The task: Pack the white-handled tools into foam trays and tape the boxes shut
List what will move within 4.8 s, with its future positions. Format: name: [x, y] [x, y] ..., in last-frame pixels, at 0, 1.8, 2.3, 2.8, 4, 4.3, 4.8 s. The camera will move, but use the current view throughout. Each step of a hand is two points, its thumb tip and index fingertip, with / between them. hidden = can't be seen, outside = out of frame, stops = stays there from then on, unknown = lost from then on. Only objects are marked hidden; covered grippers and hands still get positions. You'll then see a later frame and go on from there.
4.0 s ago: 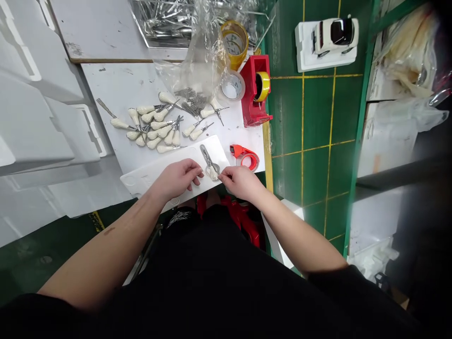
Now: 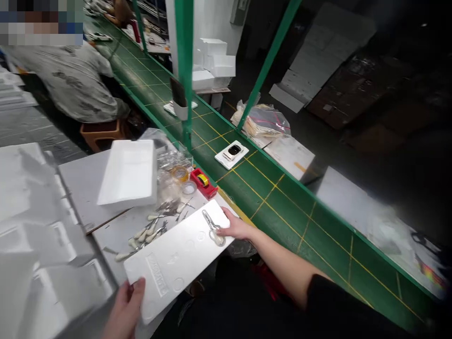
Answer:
white foam box with taped tool: [179, 257] [240, 152] [243, 151] [226, 221] [189, 270] stops
orange handheld tape dispenser: [215, 219] [215, 219] [215, 219] hidden [227, 211] [241, 206] [249, 203]
left hand: [139, 279]/[138, 276] [224, 148]/[218, 149] [232, 156]/[230, 160] [198, 235]/[194, 243] [195, 238]/[196, 239] [230, 202]/[233, 208] [243, 201]/[235, 210]
right hand: [218, 235]/[218, 208] [259, 148]/[261, 149] unknown

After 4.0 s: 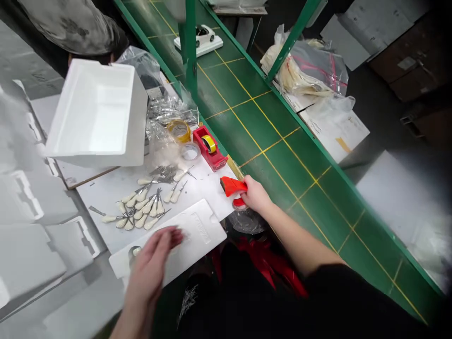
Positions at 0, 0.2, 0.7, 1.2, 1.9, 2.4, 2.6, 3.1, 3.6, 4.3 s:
orange handheld tape dispenser: [234, 190] [257, 192] [270, 189] [245, 188] [259, 194] [238, 198] [249, 184] [221, 190] stops
strip of clear tape: hidden hidden hidden [150, 227] [151, 236] [201, 224] [189, 254] outside hidden outside
left hand: [181, 225]/[187, 222] [243, 184]/[245, 192] [273, 189]/[250, 199] [19, 259]/[35, 255] unknown
right hand: [241, 191]/[237, 185] [276, 189]/[266, 176] [301, 185]/[289, 166] [284, 198]/[265, 175] [293, 224]/[297, 191] [273, 227]/[257, 200] [237, 212]/[237, 201] [227, 188]/[232, 184] unknown

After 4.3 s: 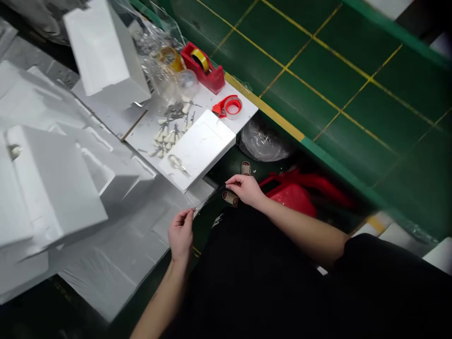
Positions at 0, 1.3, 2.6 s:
strip of clear tape: [210, 198] [213, 167] [205, 176]
left hand: [192, 211]/[192, 211] [219, 182]/[204, 178] [210, 189]/[203, 186]
right hand: [226, 185]/[226, 186] [219, 159]/[225, 153] [211, 168]/[218, 161]

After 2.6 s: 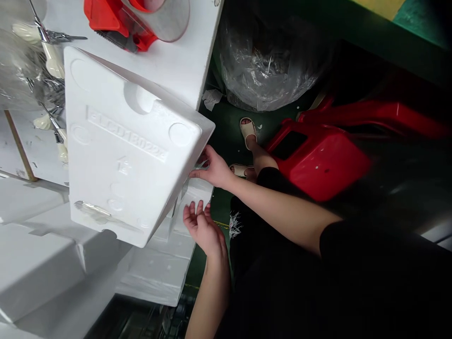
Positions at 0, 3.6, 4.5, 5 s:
white foam box with taped tool: [134, 151] [133, 182] [136, 165] [136, 165]
orange handheld tape dispenser: [134, 19] [135, 2] hidden hidden
left hand: [202, 208]/[188, 205] [77, 235]/[96, 201] unknown
right hand: [187, 176]/[195, 152] outside unknown

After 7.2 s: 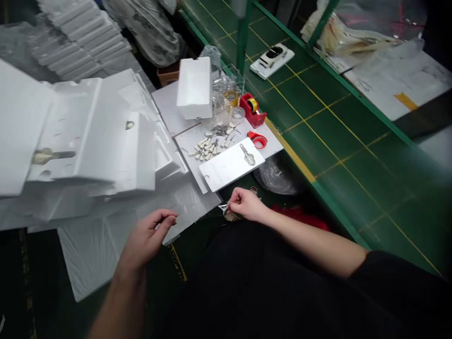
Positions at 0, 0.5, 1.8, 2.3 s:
strip of clear tape: [205, 212] [244, 187] [237, 181] [234, 181]
left hand: [175, 217]/[176, 216] [236, 202]/[229, 193] [236, 192]/[228, 186] [234, 191]/[227, 185]
right hand: [228, 207]/[233, 204] [256, 181]/[257, 181] [246, 176]/[246, 177] [239, 177]/[240, 177]

